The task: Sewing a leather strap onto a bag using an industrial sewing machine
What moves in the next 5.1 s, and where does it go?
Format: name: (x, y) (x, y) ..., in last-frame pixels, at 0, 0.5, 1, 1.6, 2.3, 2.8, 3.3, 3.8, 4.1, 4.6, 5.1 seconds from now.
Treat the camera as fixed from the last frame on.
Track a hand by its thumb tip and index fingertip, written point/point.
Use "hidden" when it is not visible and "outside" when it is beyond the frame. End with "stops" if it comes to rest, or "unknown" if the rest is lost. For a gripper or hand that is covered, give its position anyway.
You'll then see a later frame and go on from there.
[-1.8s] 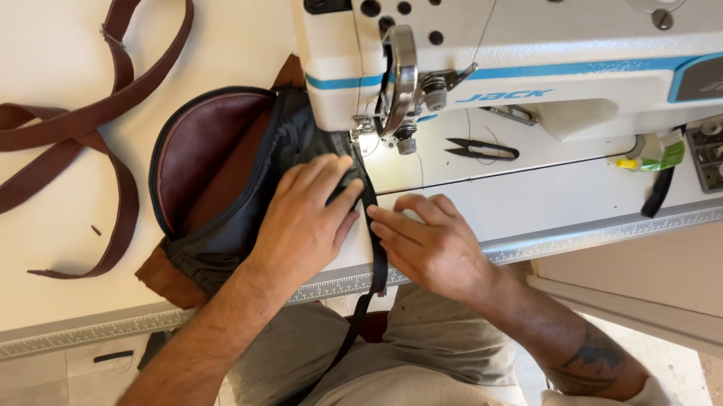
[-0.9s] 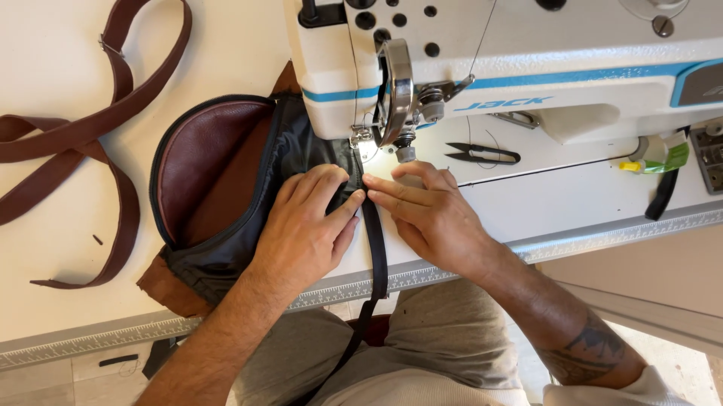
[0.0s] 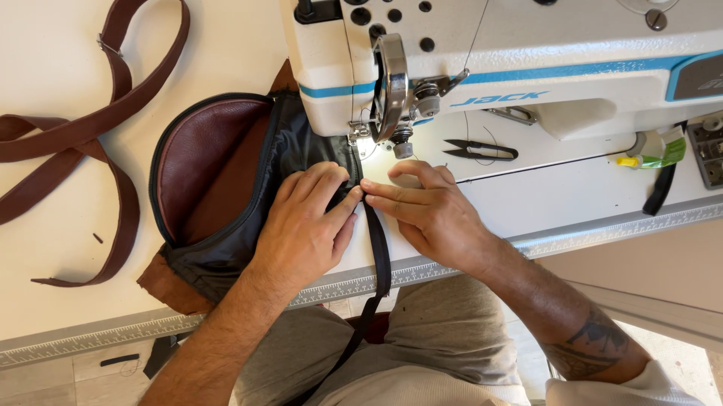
maroon leather bag with black lining: (237, 189) (238, 189) (237, 189) (236, 186) (235, 180) (234, 173) (232, 165) (231, 161) (230, 161) (232, 160) (253, 170)
black binding strip: (382, 282) (375, 282) (373, 285) (372, 283) (372, 283) (373, 279) (369, 277) (367, 275) (368, 275) (367, 276) (357, 303)
left hand: (356, 212)/(360, 191) (359, 212)/(352, 201) (358, 213)/(352, 198) (357, 209)/(350, 197) (356, 199)/(348, 187) (356, 193)/(340, 184) (352, 180)/(335, 177) (348, 173)/(331, 174) (347, 170)/(330, 171) (348, 181)/(328, 172) (259, 209)/(229, 141)
right hand: (397, 207)/(368, 199) (394, 209)/(367, 198) (384, 211)/(359, 192) (379, 204)/(357, 185) (374, 198)/(354, 177) (373, 197)/(350, 170) (371, 196)/(347, 164) (373, 200)/(347, 167) (372, 199)/(347, 164) (373, 194)/(350, 171) (384, 202)/(377, 202)

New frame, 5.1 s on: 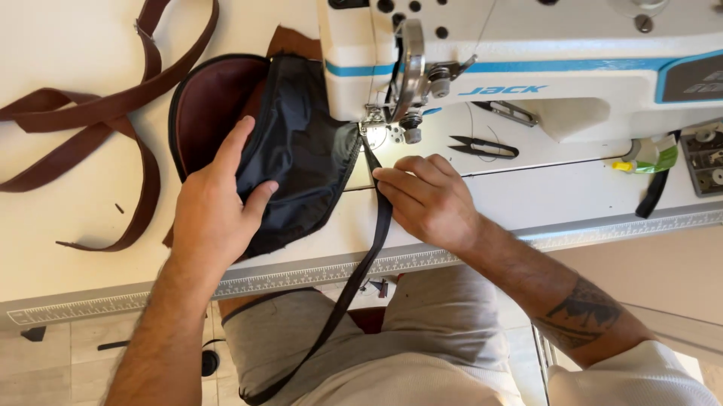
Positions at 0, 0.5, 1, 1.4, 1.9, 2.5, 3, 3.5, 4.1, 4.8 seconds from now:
maroon leather bag with black lining: (269, 147) (307, 193) (315, 180) (292, 168) (285, 167) stops
black binding strip: (359, 274) (369, 282) (395, 296) (401, 297) (392, 265) (390, 257) stops
left hand: (272, 184)/(249, 118) (323, 224)/(289, 156) (326, 231)/(340, 176) (356, 186)/(367, 164) (345, 184)/(366, 163) (338, 187)/(362, 159) (338, 188)/(365, 154) (342, 184)/(368, 154) (341, 186)/(371, 157) (345, 190)/(371, 158)
right hand: (389, 182)/(382, 182) (394, 219)/(397, 215) (403, 278)/(392, 273) (408, 280)/(395, 275) (426, 237)/(408, 230) (396, 168)/(384, 163) (402, 166)/(384, 167) (400, 161)/(382, 158) (403, 159)/(383, 159) (385, 155)/(380, 162)

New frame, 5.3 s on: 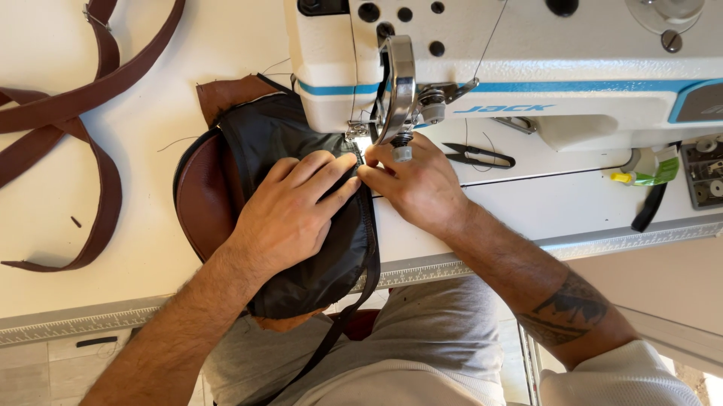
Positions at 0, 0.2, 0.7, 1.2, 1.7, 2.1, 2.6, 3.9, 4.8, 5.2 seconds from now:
maroon leather bag with black lining: (260, 177) (260, 176) (259, 175) (261, 174) (265, 173) (262, 179) (253, 177) (273, 196) (257, 182) (259, 188)
black binding strip: (371, 281) (371, 282) (375, 278) (376, 275) (376, 278) (374, 282) (373, 284) (348, 290) (357, 299) (359, 308)
left hand: (331, 205)/(355, 178) (331, 208)/(357, 178) (328, 208)/(353, 179) (328, 205)/(346, 189) (325, 207)/(345, 187) (321, 210)/(343, 188) (314, 203)/(331, 177) (267, 144)/(253, 84) (341, 252)/(349, 209) (341, 252)/(356, 213)
right hand: (377, 154)/(368, 169) (373, 153)/(366, 169) (375, 174)/(366, 172) (379, 188)/(354, 174) (387, 184)/(365, 163) (383, 187)/(357, 169) (382, 187)/(350, 170) (384, 178)/(349, 167) (365, 276)/(357, 273) (368, 299)/(360, 284)

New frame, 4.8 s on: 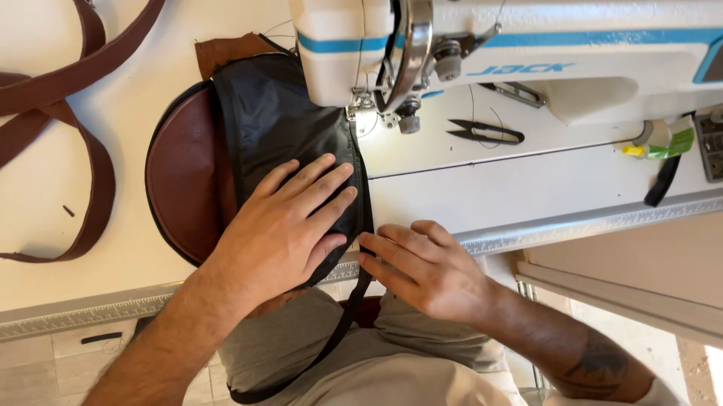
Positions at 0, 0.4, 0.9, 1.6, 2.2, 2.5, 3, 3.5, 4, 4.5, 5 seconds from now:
black binding strip: (363, 282) (364, 292) (364, 279) (366, 265) (368, 269) (364, 276) (366, 274) (365, 271) (363, 267) (369, 272) (366, 274)
left hand: (344, 235)/(351, 190) (345, 235)/(359, 195) (347, 236)/(359, 189) (341, 232)/(356, 184) (343, 231)/(352, 188) (350, 224)/(341, 185) (349, 213)/(343, 168) (347, 205)/(345, 156) (345, 198)/(339, 159) (343, 218)/(352, 179) (350, 219)/(357, 180)
right hand: (370, 259)/(362, 255) (374, 283)/(365, 267) (395, 207)/(384, 191) (377, 165)/(368, 171) (379, 181)/(354, 164) (381, 176)/(354, 166) (381, 174)/(355, 165) (377, 170)/(353, 158) (382, 161)/(350, 152) (377, 267)/(375, 253) (387, 203)/(381, 199)

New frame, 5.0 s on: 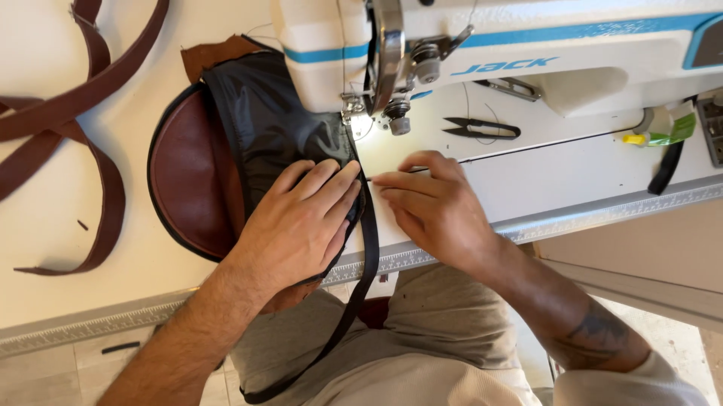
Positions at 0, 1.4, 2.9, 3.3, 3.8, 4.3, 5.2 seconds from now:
maroon leather bag with black lining: (253, 161) (253, 162) (246, 142) (248, 142) (249, 138) (249, 139) (241, 136)
black binding strip: (368, 274) (357, 272) (357, 261) (356, 261) (361, 258) (361, 261) (348, 258)
left hand: (350, 221)/(356, 183) (341, 213)/(350, 180) (340, 201)/(354, 171) (342, 207)/(356, 173) (345, 212)/(357, 176) (338, 204)/(355, 176) (337, 193)/(354, 164)
right hand: (386, 204)/(379, 200) (380, 185)/(358, 176) (376, 229)/(371, 226) (369, 234)/(364, 228) (384, 199)/(377, 197) (381, 194)/(360, 180) (373, 186)/(356, 172)

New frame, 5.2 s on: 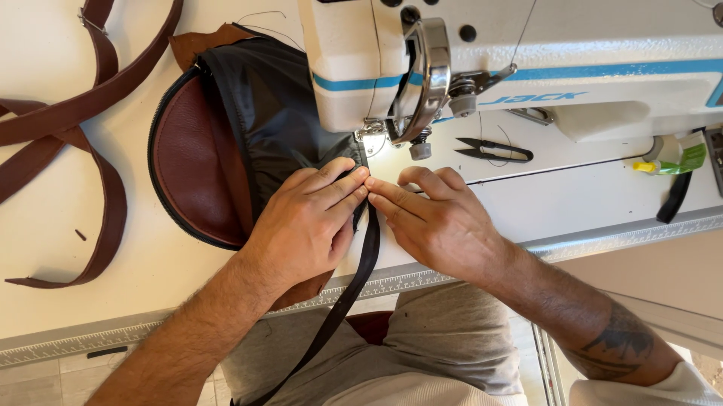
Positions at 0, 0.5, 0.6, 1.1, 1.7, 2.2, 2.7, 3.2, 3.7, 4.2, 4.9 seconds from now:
maroon leather bag with black lining: (254, 149) (250, 140) (250, 137) (246, 129) stops
black binding strip: (359, 279) (345, 277) (345, 276) (353, 270) (352, 267) (344, 269) (349, 271) (353, 271) (353, 273) (355, 272) (344, 272)
left hand: (349, 209)/(368, 181) (348, 201)/(367, 173) (347, 198)/(366, 172) (346, 190)/(364, 164) (348, 183)/(355, 165) (352, 181)/(354, 168) (349, 182)/(351, 170) (347, 190)/(359, 163) (352, 194)/(360, 171) (352, 184)/(358, 176) (352, 178)/(354, 173)
right hand: (387, 204)/(370, 190) (386, 198)/(368, 180) (386, 197)/(368, 179) (386, 189)/(365, 173) (385, 188)/(363, 171) (396, 183)/(370, 174) (380, 182)/(371, 189) (384, 184)/(382, 194) (378, 191)/(376, 194) (388, 186)/(366, 174) (385, 185)/(363, 169)

